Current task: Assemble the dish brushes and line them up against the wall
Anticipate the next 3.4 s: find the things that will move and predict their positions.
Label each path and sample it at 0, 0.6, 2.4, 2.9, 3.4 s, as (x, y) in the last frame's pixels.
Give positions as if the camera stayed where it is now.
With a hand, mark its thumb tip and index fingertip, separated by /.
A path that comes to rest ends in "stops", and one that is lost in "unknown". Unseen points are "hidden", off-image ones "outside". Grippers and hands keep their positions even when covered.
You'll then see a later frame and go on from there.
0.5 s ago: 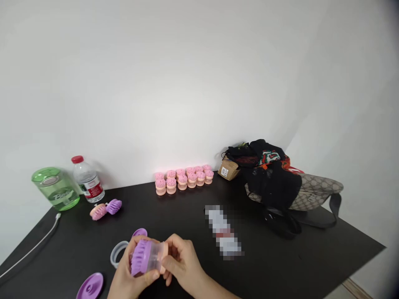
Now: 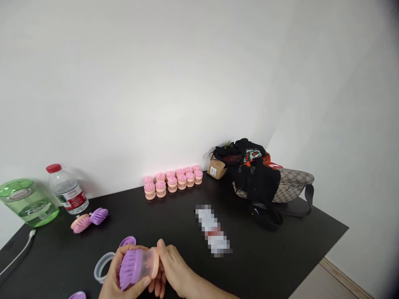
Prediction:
purple dish brush with clear body: (135, 267) (130, 257) (137, 186) stops
peach cap: (155, 262) (148, 257) (139, 193) stops
pink brush head: (81, 223) (81, 223) (81, 223) (75, 233) (69, 244)
right hand: (162, 234)/(150, 283) (138, 277)/(142, 242) unknown

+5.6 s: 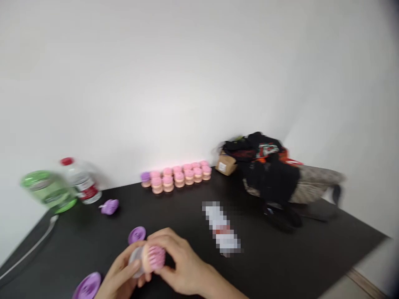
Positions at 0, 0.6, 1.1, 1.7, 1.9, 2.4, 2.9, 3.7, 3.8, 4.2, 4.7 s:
pink brush head: (154, 257) (155, 256) (152, 267) (158, 251) (160, 247) (123, 243) (90, 243) (127, 255) (128, 255) (123, 252) (127, 247)
clear plastic brush body: hidden (137, 262) (140, 267) (145, 255) (147, 253) (118, 258) (107, 244) (142, 255) (143, 254) (136, 257) (129, 260)
purple cap: (137, 236) (137, 236) (137, 236) (137, 236) (137, 236) (137, 238) (136, 239) (154, 250) (156, 248) (158, 253) (164, 248)
right hand: (157, 266)/(144, 245) (155, 264)/(147, 248) (155, 268)/(144, 262) (153, 260)/(155, 242) (155, 257)/(159, 234) (154, 263)/(153, 238) (138, 249)/(131, 232) (155, 259)/(155, 231) (156, 257)/(154, 233) (161, 256)/(154, 240) (167, 251)/(159, 237)

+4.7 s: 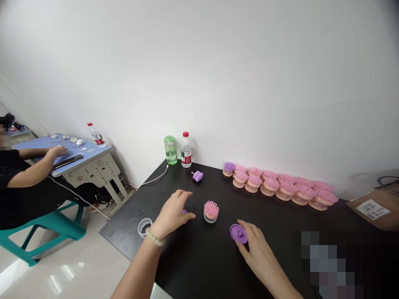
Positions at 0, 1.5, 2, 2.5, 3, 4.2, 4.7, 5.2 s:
purple brush head: (198, 176) (198, 176) (198, 176) (198, 176) (200, 176) (261, 220) (244, 227) (233, 239)
purple cap: (185, 214) (183, 216) (194, 216) (193, 217) hidden (222, 216) (202, 234) (216, 246)
left hand: (192, 216)/(194, 196) (185, 222)/(192, 209) (193, 223)/(199, 208) (189, 224)/(199, 211) (202, 176)/(203, 170) (224, 225)/(226, 202) (201, 245)/(205, 227) (225, 264)/(217, 237)
right hand: (242, 238)/(236, 221) (242, 233)/(236, 222) (243, 233)/(237, 221) (231, 244)/(222, 233) (235, 239)/(226, 230) (261, 225)/(262, 211) (247, 231)/(243, 218) (234, 246)/(232, 226)

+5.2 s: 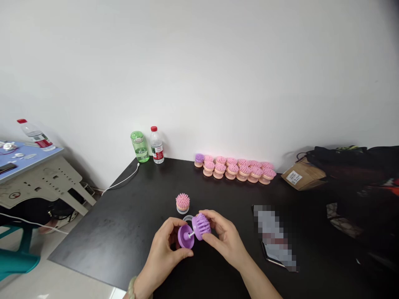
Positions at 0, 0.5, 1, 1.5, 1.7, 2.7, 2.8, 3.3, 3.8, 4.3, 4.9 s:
purple brush head: (201, 226) (197, 222) (204, 216) (191, 221) (187, 223) (198, 229) (200, 232) (203, 239) (209, 229) (207, 228) (210, 230)
clear plastic brush body: (188, 220) (188, 220) (188, 220) (188, 220) (188, 220) (186, 236) (187, 238) (188, 241) (196, 232) (196, 235) (199, 237)
purple cap: (186, 237) (172, 230) (174, 232) (172, 231) (172, 232) (172, 242) (172, 242) (176, 247) (179, 238) (178, 249) (180, 249)
left hand: (194, 250)/(187, 228) (175, 238)/(176, 220) (178, 240)/(177, 223) (175, 239)/(176, 223) (175, 240)/(176, 223) (187, 245)/(183, 234) (185, 241)/(186, 238) (186, 236)/(189, 241) (194, 242)/(193, 226) (192, 242)/(195, 231) (196, 245)/(197, 232)
right hand: (201, 232)/(199, 214) (197, 229)/(197, 212) (203, 221)/(203, 207) (196, 227)/(190, 209) (194, 230)/(183, 214) (190, 246)/(193, 217) (189, 250)/(193, 223) (192, 261)/(198, 233) (200, 226)/(198, 224) (198, 229)/(199, 226) (199, 227)/(201, 223)

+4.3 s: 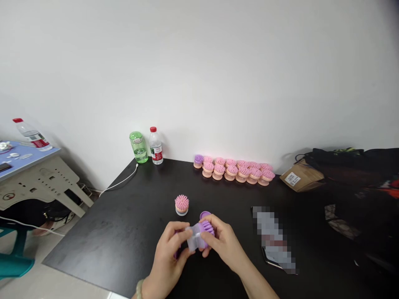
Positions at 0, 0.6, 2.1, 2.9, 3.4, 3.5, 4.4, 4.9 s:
purple brush head: (207, 231) (210, 232) (230, 214) (220, 219) (220, 218) (221, 218) (227, 215) (221, 218)
clear plastic brush body: (196, 238) (199, 240) (213, 213) (202, 215) (203, 215) (204, 214) (211, 212) (206, 214)
purple cap: (178, 252) (180, 252) (197, 219) (192, 215) (193, 215) (194, 215) stops
left hand: (192, 245)/(194, 233) (196, 248)/(197, 234) (198, 212)/(207, 210) (196, 214)/(202, 207) (197, 211)/(202, 204) (197, 212)/(202, 204) (196, 211)/(203, 205) (200, 220)/(202, 208)
right hand: (198, 232)/(198, 229) (199, 230)/(200, 225) (221, 219)/(227, 201) (212, 231)/(214, 208) (214, 230)/(215, 207) (214, 230)/(215, 207) (220, 226)/(226, 203) (217, 227)/(218, 206)

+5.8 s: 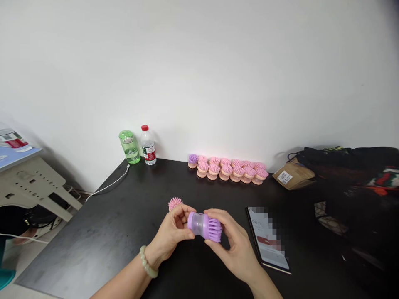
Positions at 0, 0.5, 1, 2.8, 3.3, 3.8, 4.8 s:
purple dish brush with clear body: (193, 159) (193, 159) (193, 159) (173, 154) (211, 225) (215, 233) (218, 217)
peach cap: (192, 165) (192, 165) (192, 165) (177, 161) (195, 228) (196, 230) hidden
purple brush head: (213, 229) (216, 228) (215, 224) (194, 167) stops
clear plastic brush body: (198, 224) (202, 227) (201, 225) (194, 172) stops
purple cap: (191, 223) (194, 226) (194, 224) (194, 175) stops
left hand: (198, 237)/(195, 214) (202, 244)/(197, 217) (200, 234)/(203, 217) (176, 154)/(176, 153) (206, 236)/(207, 215) (207, 241)/(205, 219) (192, 241)/(200, 224)
right hand: (209, 235)/(207, 217) (206, 231)/(209, 224) (205, 226)/(209, 224) (205, 229)/(200, 213) (204, 228)/(207, 206) (207, 241)/(213, 226) (221, 228)/(214, 199)

